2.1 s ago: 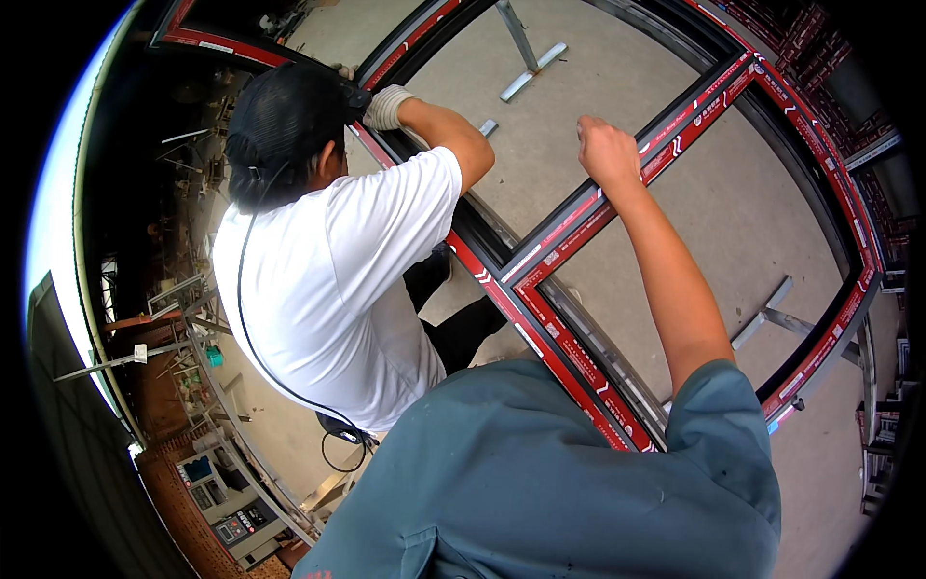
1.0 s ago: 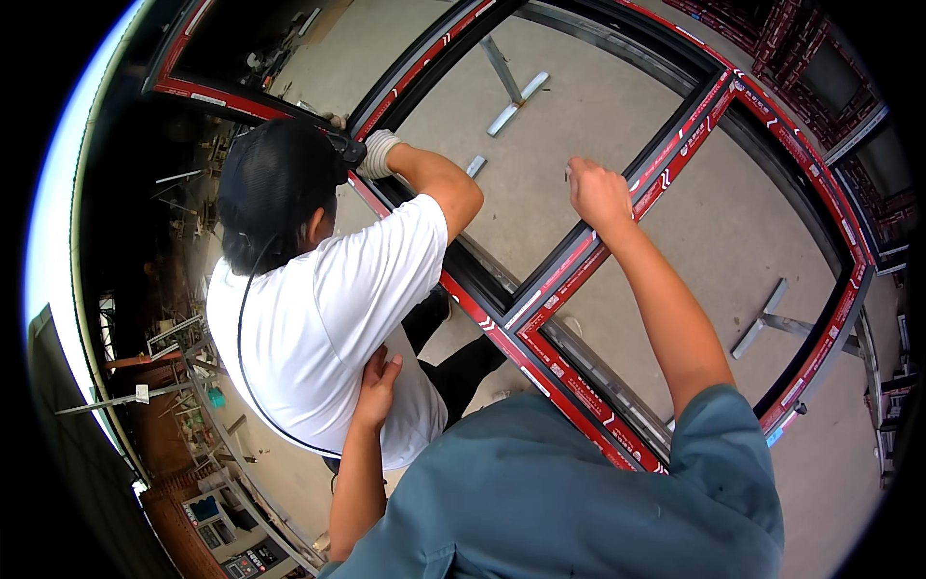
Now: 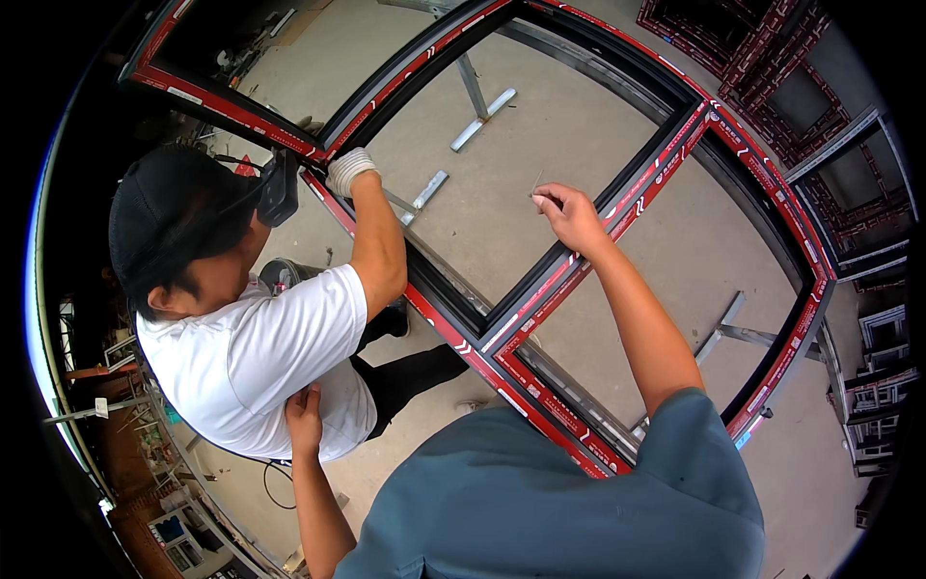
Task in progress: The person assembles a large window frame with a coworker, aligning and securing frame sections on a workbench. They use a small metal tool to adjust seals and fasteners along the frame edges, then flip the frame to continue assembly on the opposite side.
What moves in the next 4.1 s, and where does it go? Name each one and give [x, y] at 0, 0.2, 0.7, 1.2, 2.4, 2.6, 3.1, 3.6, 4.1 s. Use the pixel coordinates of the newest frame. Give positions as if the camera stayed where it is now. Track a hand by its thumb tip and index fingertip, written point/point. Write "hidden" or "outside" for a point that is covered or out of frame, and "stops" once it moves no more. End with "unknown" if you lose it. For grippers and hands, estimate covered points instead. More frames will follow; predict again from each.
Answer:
small metal hex key: [537, 185] [505, 172] [446, 225] [436, 251] [419, 259] [435, 257] [404, 190] [353, 173] [340, 174]
left hand: [314, 385]/[311, 374] [319, 387]/[315, 374] [355, 409]/[357, 387] [318, 366]/[323, 317] [323, 194]/[300, 191] [347, 178]/[318, 184] [348, 174]/[328, 183] [335, 174]/[321, 179] [324, 174]/[321, 173]
right hand: [536, 201]/[535, 197] [502, 186]/[493, 189] [443, 233]/[443, 241] [432, 259]/[444, 264] [419, 273]/[424, 271] [432, 270]/[438, 270] [405, 200]/[412, 200] [357, 174]/[359, 174] [342, 176]/[343, 178]

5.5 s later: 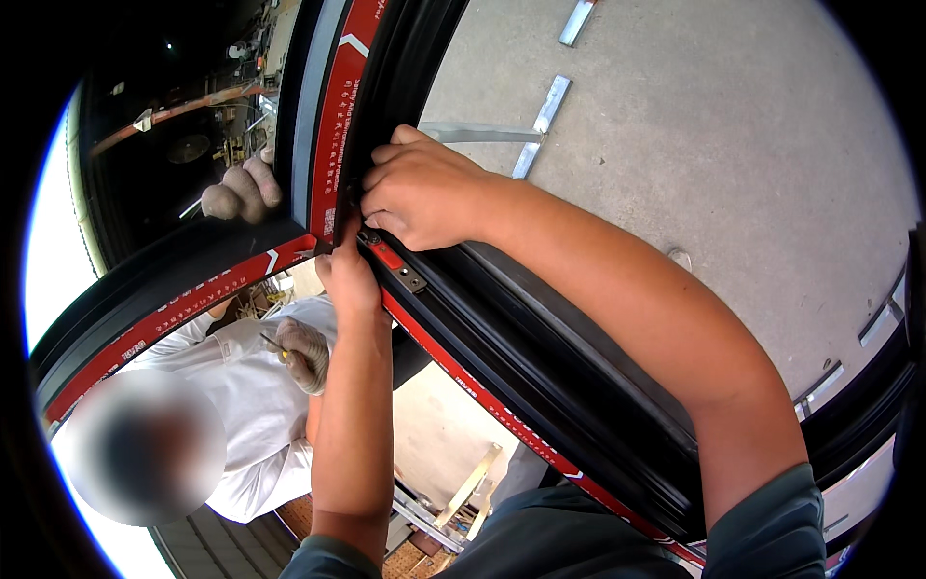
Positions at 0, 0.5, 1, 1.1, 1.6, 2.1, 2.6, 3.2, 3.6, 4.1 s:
small metal hex key: [365, 220] [368, 215] [370, 214] [371, 214] [373, 213] [375, 212] [372, 212] [374, 191] [375, 177] [377, 160]
right hand: [380, 220]/[385, 219] [376, 220]/[377, 220] [376, 225]/[381, 224] [378, 227]/[386, 225] [378, 220]/[379, 222] [377, 224]/[378, 226] [377, 221]/[376, 227] [393, 218]/[390, 214] [388, 214]/[383, 207] [374, 215]/[397, 171]

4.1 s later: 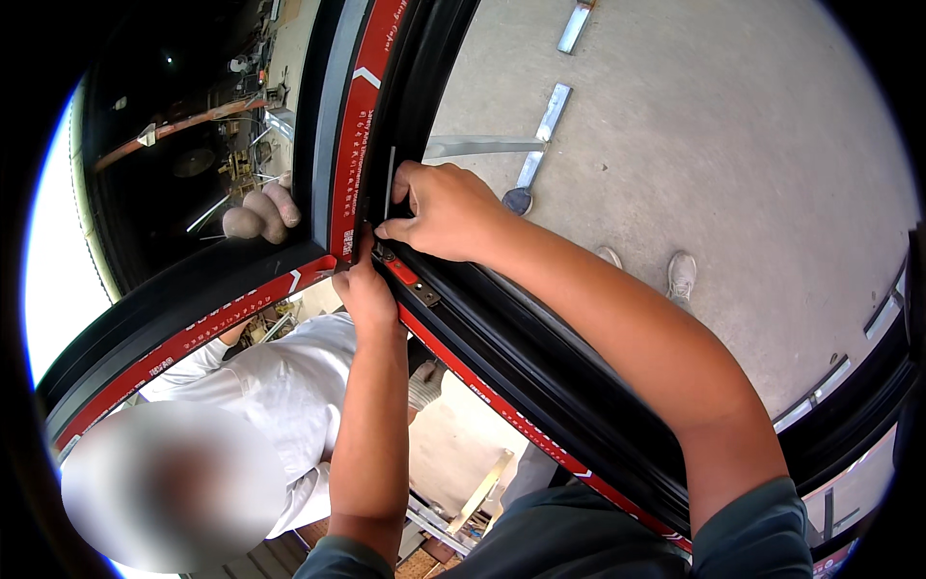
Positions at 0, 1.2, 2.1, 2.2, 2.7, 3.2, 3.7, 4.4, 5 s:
small metal hex key: [389, 182] [407, 194] [407, 199] [407, 198] [411, 198] [400, 191] [405, 190] [405, 189] [388, 187]
left hand: [363, 229]/[366, 215] [358, 231]/[372, 224] [361, 232]/[369, 229] [360, 232]/[368, 229] [357, 228]/[366, 225] [357, 234]/[367, 223] [357, 230]/[369, 226] [361, 235]/[377, 233] [364, 237]/[368, 229]
right hand: [389, 236]/[408, 192] [379, 225]/[376, 236] stops

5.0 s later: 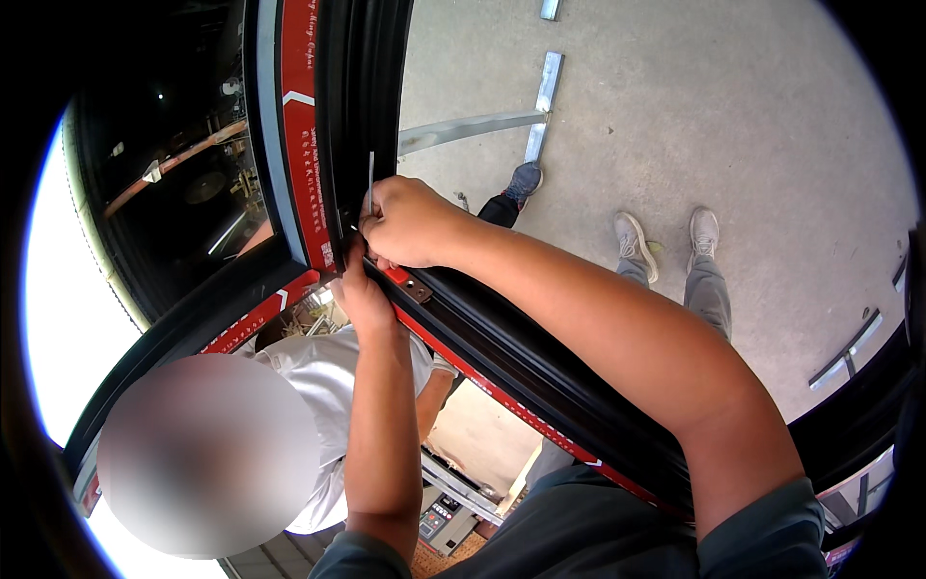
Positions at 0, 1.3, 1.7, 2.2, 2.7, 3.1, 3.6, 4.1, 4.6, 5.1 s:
small metal hex key: [370, 188] [385, 190] [373, 184] [355, 192] [367, 179] [369, 186] [378, 190] [374, 169] [376, 175] [389, 203]
left hand: [358, 240]/[362, 230] [345, 237]/[358, 223] [345, 238]/[360, 221] [345, 231]/[362, 218] [365, 230]/[364, 217] [369, 228]/[368, 217] [371, 222]/[364, 218] [366, 226]/[366, 218] [360, 229]/[362, 225] [375, 231]/[360, 224]
right hand: [369, 224]/[372, 234] [369, 193]/[379, 211] [357, 211]/[371, 224] [356, 211]/[368, 212] [364, 205]/[375, 204] [361, 200]/[373, 209] [367, 202]/[378, 198] [359, 196]/[366, 198] [358, 206]/[369, 207] [388, 161]/[387, 192]

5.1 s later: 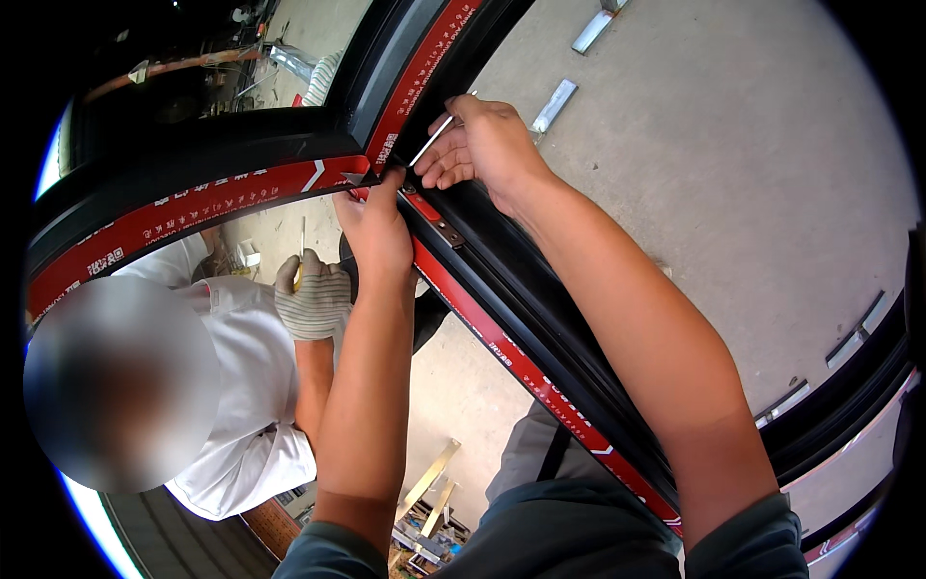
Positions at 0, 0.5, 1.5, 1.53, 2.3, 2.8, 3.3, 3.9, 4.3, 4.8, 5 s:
small metal hex key: [431, 142] [429, 159] [412, 175] [410, 177] hidden hidden hidden [420, 156] [442, 168] [474, 187] [471, 213]
left hand: [396, 169]/[375, 159] [393, 171]/[379, 158] [386, 170]/[385, 156] [384, 170]/[385, 155] [372, 170]/[382, 156] [384, 167]/[386, 147] [386, 165]/[379, 149] [389, 166]/[379, 145] [396, 170]/[371, 153] [423, 171]/[377, 162] [450, 195]/[372, 174]
right hand: [453, 100]/[431, 132] [456, 127]/[445, 148] [422, 176]/[431, 166] [418, 177]/[425, 167] [427, 160]/[419, 164] [433, 155]/[424, 161] [426, 159]/[418, 159] [410, 178]/[417, 167] [432, 178]/[441, 164] [480, 180]/[488, 177] [482, 195]/[489, 197]

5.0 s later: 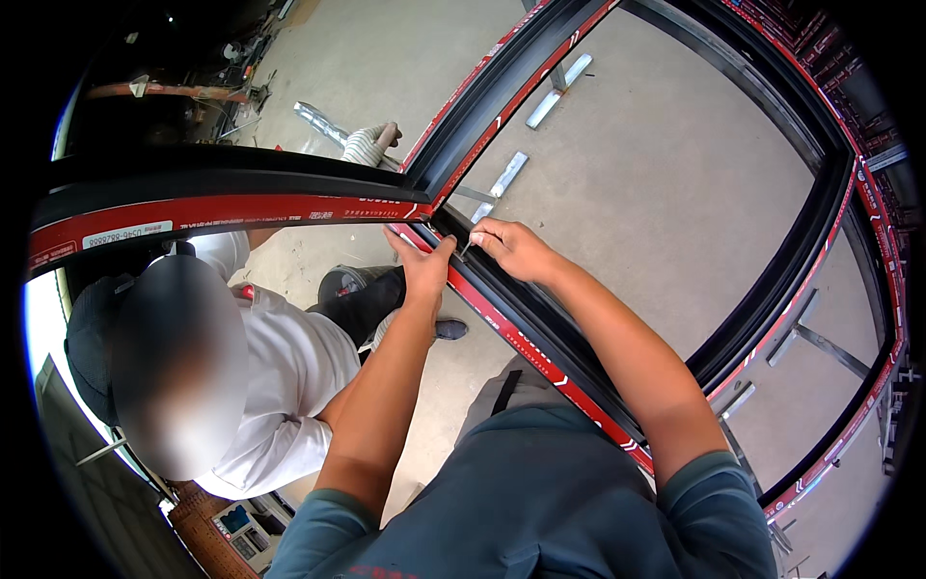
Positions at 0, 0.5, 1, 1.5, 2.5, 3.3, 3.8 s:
right hand: [475, 235]/[477, 239] [480, 235]/[479, 247] [481, 242]/[485, 251] [479, 235]/[490, 256] [470, 248]/[466, 251] [468, 256]/[478, 252] [468, 247]/[488, 266]

